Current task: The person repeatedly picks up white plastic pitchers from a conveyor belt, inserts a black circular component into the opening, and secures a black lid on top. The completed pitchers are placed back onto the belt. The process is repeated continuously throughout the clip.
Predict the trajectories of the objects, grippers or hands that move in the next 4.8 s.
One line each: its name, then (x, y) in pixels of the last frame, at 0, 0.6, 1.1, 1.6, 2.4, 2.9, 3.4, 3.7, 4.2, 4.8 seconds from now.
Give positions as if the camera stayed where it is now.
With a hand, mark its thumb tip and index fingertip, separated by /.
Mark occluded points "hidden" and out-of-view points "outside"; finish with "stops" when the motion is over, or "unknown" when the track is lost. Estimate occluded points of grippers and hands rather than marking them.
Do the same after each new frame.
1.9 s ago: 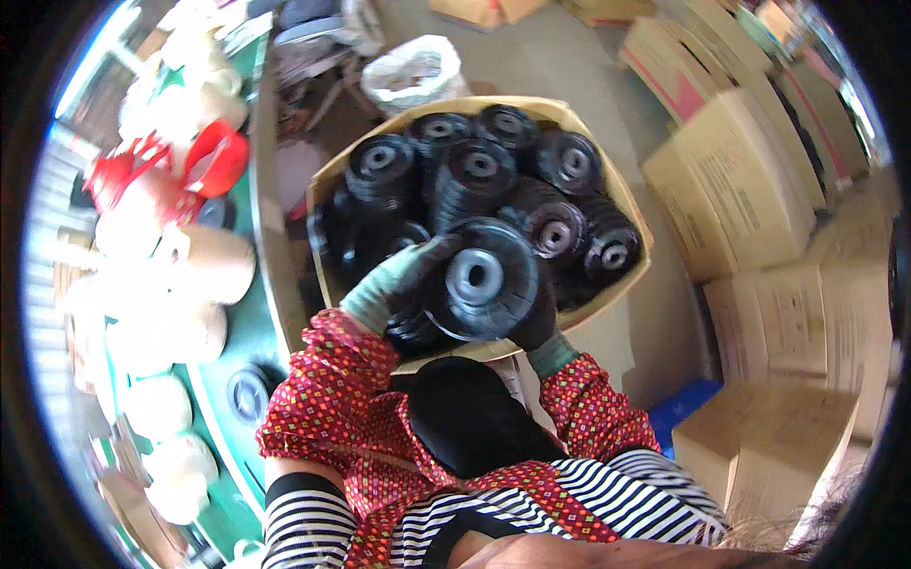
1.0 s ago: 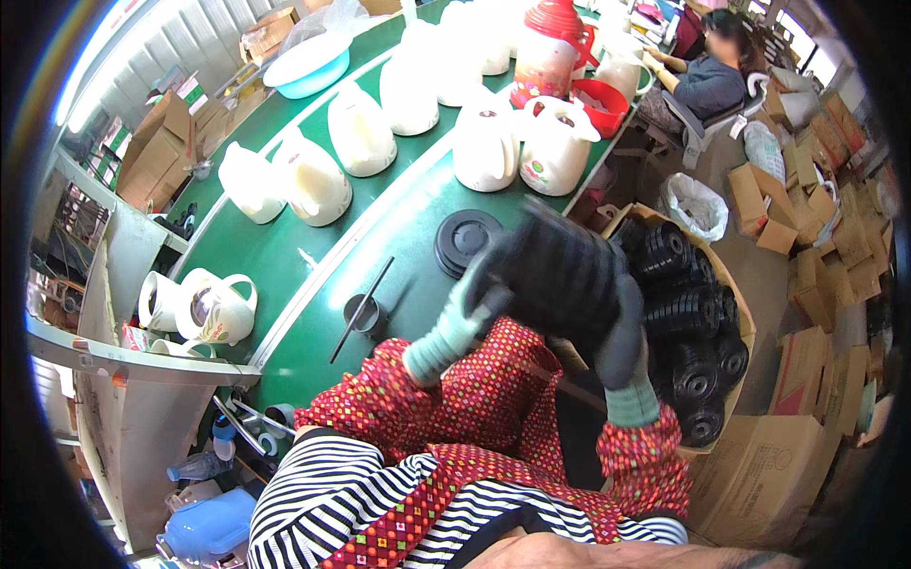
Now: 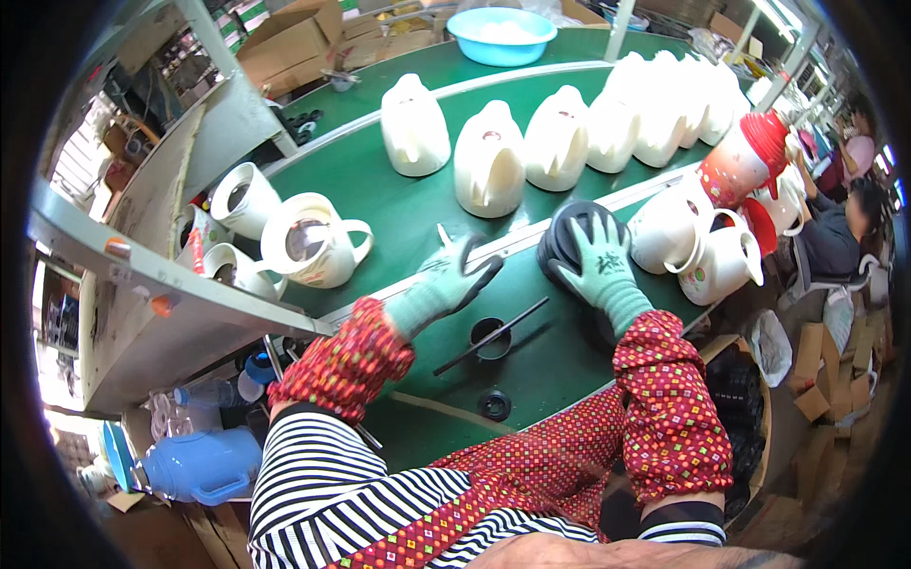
white plastic pitcher: (313, 242) (338, 232) (580, 408) (561, 466) (533, 400) (588, 459) (615, 483) (601, 493) (607, 500) (573, 519)
black round lid: (619, 316) (619, 316) (619, 316) (619, 316) (632, 347) (651, 485) (667, 506) (643, 513) (639, 525) outside
left hand: (497, 263)/(478, 233) (350, 274)/(348, 244) (518, 469)/(561, 452) (548, 438)/(566, 419) (525, 396)/(537, 384) (577, 437)/(591, 426) (589, 433)/(612, 389) (590, 444)/(623, 407) (605, 451)/(640, 416) (578, 477)/(595, 450)
right hand: (561, 267)/(572, 219) (535, 336)/(558, 281) (616, 412)/(606, 385) (637, 470)/(619, 428) (614, 363)/(655, 317) (624, 507)/(676, 444) (666, 514)/(695, 463) (661, 480)/(657, 449) (650, 510)/(662, 467) outside

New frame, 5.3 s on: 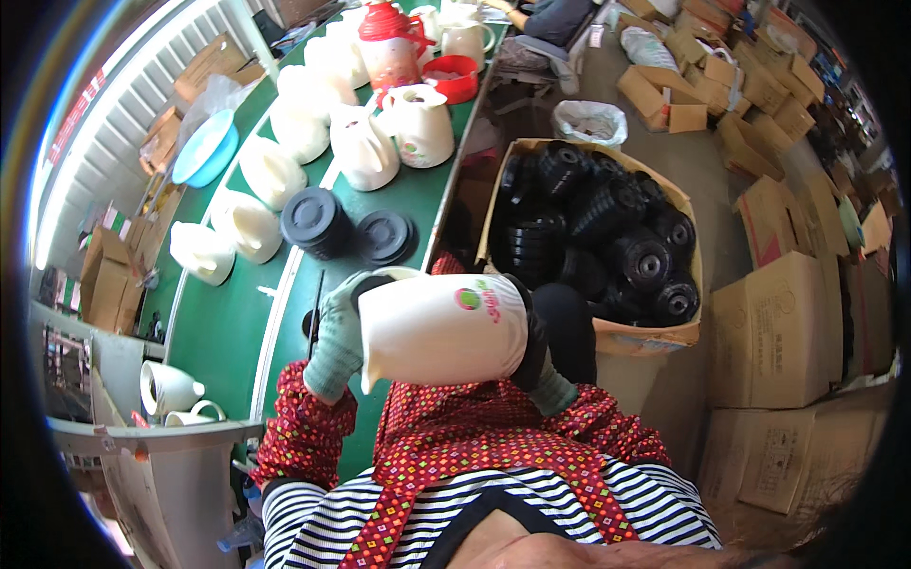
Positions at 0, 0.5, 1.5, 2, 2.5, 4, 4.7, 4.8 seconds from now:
white plastic pitcher: (441, 330) (425, 328) (437, 311) (503, 353) (478, 321) (474, 301) (481, 337) (476, 335)
black round lid: (528, 327) hidden hidden (497, 298) (477, 283) (469, 284) (481, 295) (479, 288)
metal T-handle socket wrench: (313, 321) (313, 321) (313, 321) (323, 322) (392, 273) (478, 289) (373, 313) (365, 318)
left hand: (399, 310)/(398, 278) (404, 363)/(407, 288) (450, 359)/(401, 274) (340, 349)/(299, 307) (372, 299)/(374, 271) (469, 280)/(480, 254) (358, 323)/(351, 330) (353, 330)/(344, 326)
right hand: (506, 318)/(498, 283) (468, 382)/(438, 318) (511, 317)/(503, 282) (499, 311)/(511, 291) (493, 284)/(473, 258) (493, 291)/(498, 246) (496, 324)/(502, 291) (498, 304)/(507, 282)

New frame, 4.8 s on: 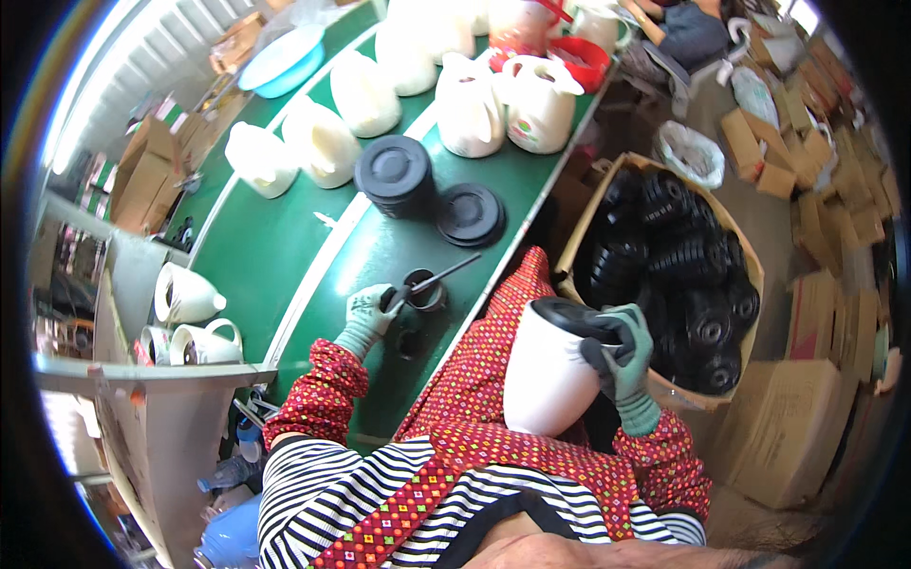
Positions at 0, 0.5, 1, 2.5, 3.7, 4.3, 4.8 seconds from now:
white plastic pitcher: (555, 370) (391, 279) (278, 207) (290, 193) stops
white plastic pitcher: (186, 294) (186, 294) (186, 294) (399, 309) (396, 345) (449, 327) (483, 338)
black round lid: (470, 215) (470, 215) (470, 215) (470, 215) (475, 211) (514, 306) (580, 336)
left hand: (408, 299)/(399, 290) (365, 343)/(365, 310) (288, 217)/(279, 224) (363, 398)/(359, 360) (389, 335)/(390, 302) (452, 314)/(458, 280) (433, 308)/(408, 256)
right hand: (586, 343)/(601, 321) (532, 268)/(505, 265) (518, 313)/(498, 307) (408, 304)/(411, 272) (454, 239)/(459, 194) (500, 349)/(514, 259) (580, 302)/(549, 283)

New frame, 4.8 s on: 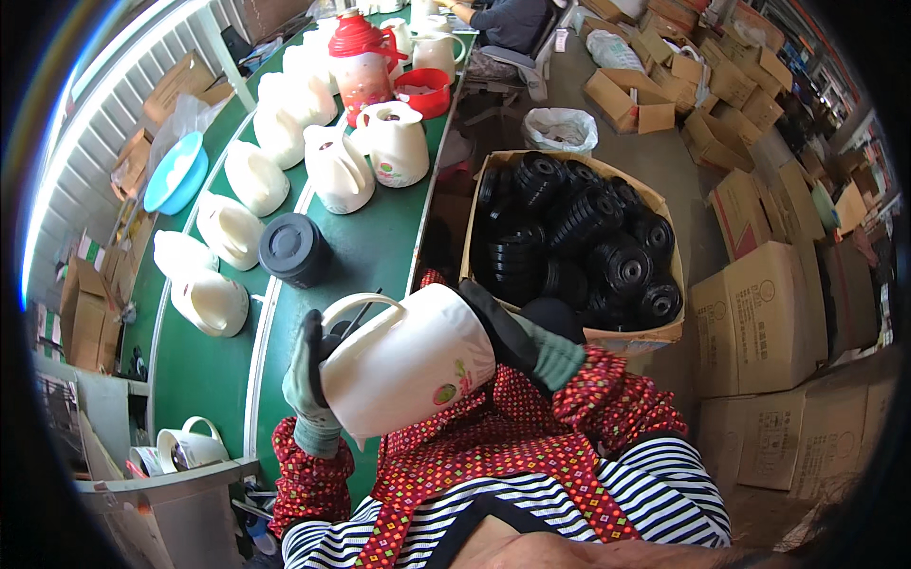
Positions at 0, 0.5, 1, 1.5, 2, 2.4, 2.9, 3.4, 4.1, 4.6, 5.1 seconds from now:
white plastic pitcher: (407, 363) (417, 363) (404, 355) (404, 346) (408, 356) (427, 365) (457, 375) (469, 377) (451, 363) (433, 376) (439, 373)
black round lid: (484, 324) (507, 336) (479, 329) (495, 318) (496, 334) hidden hidden hidden hidden hidden hidden
left hand: (345, 348)/(308, 312) (353, 340)/(323, 298) (373, 357)/(350, 311) (351, 348)/(349, 317) (386, 350)/(385, 337) (392, 350)/(382, 308) (446, 423)/(460, 364) (453, 427)/(466, 382) (468, 408)/(438, 362) (431, 424)/(434, 373) (440, 418)/(435, 358)
right hand: (464, 295)/(439, 292) (500, 299)/(455, 290) (496, 348)/(472, 286) (494, 353)/(476, 280) (491, 355)/(474, 293) (466, 397)/(440, 329) (497, 409)/(460, 373) (494, 416)/(469, 384) (520, 364)/(525, 319) (470, 422)/(450, 385) (476, 421)/(450, 371)

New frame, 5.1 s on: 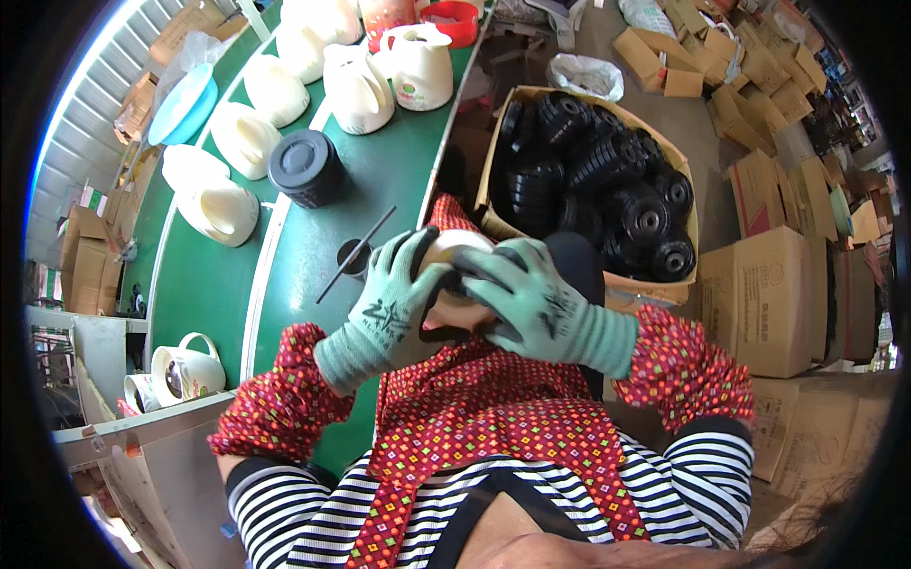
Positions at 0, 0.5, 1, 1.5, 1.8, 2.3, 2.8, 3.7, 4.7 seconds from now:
white plastic pitcher: (458, 282) (497, 270) (493, 309) (494, 247) (503, 221) (503, 221) (503, 221) (482, 270) (182, 239)
black round lid: hidden hidden (486, 252) (489, 212) (506, 186) (506, 186) (506, 186) (478, 224) hidden
metal T-handle socket wrench: (356, 257) (356, 257) (359, 257) (411, 200) (496, 160) (501, 178) (498, 194) (359, 224) (356, 221)
left hand: (453, 335)/(454, 267) (476, 347)/(428, 266) (346, 290)/(328, 250) (382, 231)/(372, 198) (449, 185)/(449, 151) (596, 230)/(595, 198) (433, 170)/(434, 161) (342, 256)/(342, 245) (197, 256)/(200, 258)
right hand: (491, 340)/(470, 281) (555, 242)/(534, 234) (471, 266)/(493, 241) (507, 220)/(495, 191) (487, 161)/(482, 147) (456, 200)/(453, 212) (523, 220)/(513, 180) (502, 247)/(508, 226) (438, 243)/(428, 243)

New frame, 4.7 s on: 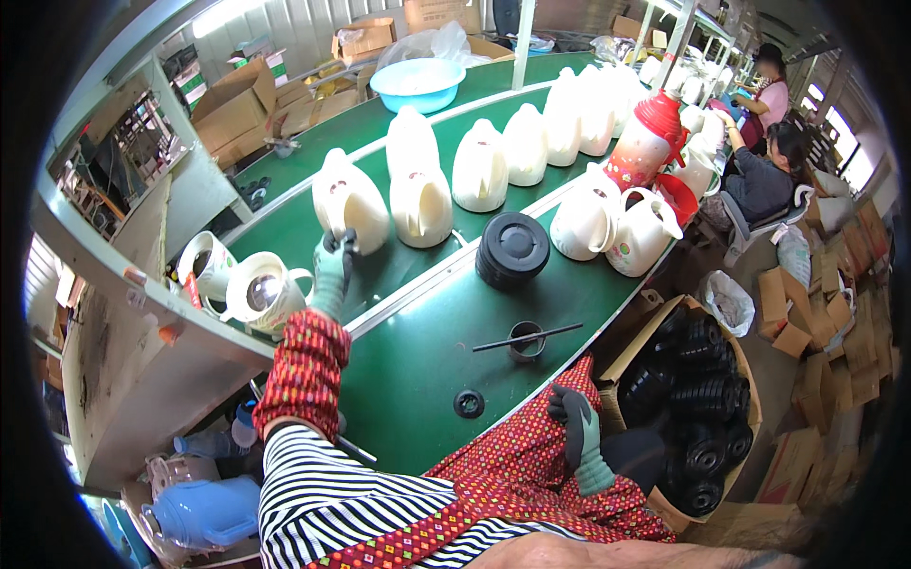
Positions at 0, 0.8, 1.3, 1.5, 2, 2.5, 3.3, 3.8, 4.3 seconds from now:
white plastic pitcher: (350, 203) (349, 182) stops
white plastic pitcher: (266, 292) (265, 290) (396, 298) (512, 350) (560, 420) (459, 386) (440, 360) (510, 382) (578, 418)
black round lid: hidden hidden hidden (517, 241) (517, 241) (517, 241) (514, 236) (576, 370) (628, 421)
left hand: (352, 230)/(350, 232) (303, 296)/(256, 281) (392, 344)/(385, 329) (476, 407)/(479, 390) (501, 402)/(515, 381) (427, 363)/(452, 357) (398, 346)/(424, 337) (479, 358)/(499, 347) (510, 371)/(518, 332)
right hand: (569, 397)/(556, 388) (571, 395)/(554, 388) (520, 365)/(538, 320) (528, 347)/(536, 323) (638, 418)/(614, 381) (488, 311)/(491, 271) (498, 247)/(510, 209) (548, 409)/(571, 330) (628, 391)/(602, 367)

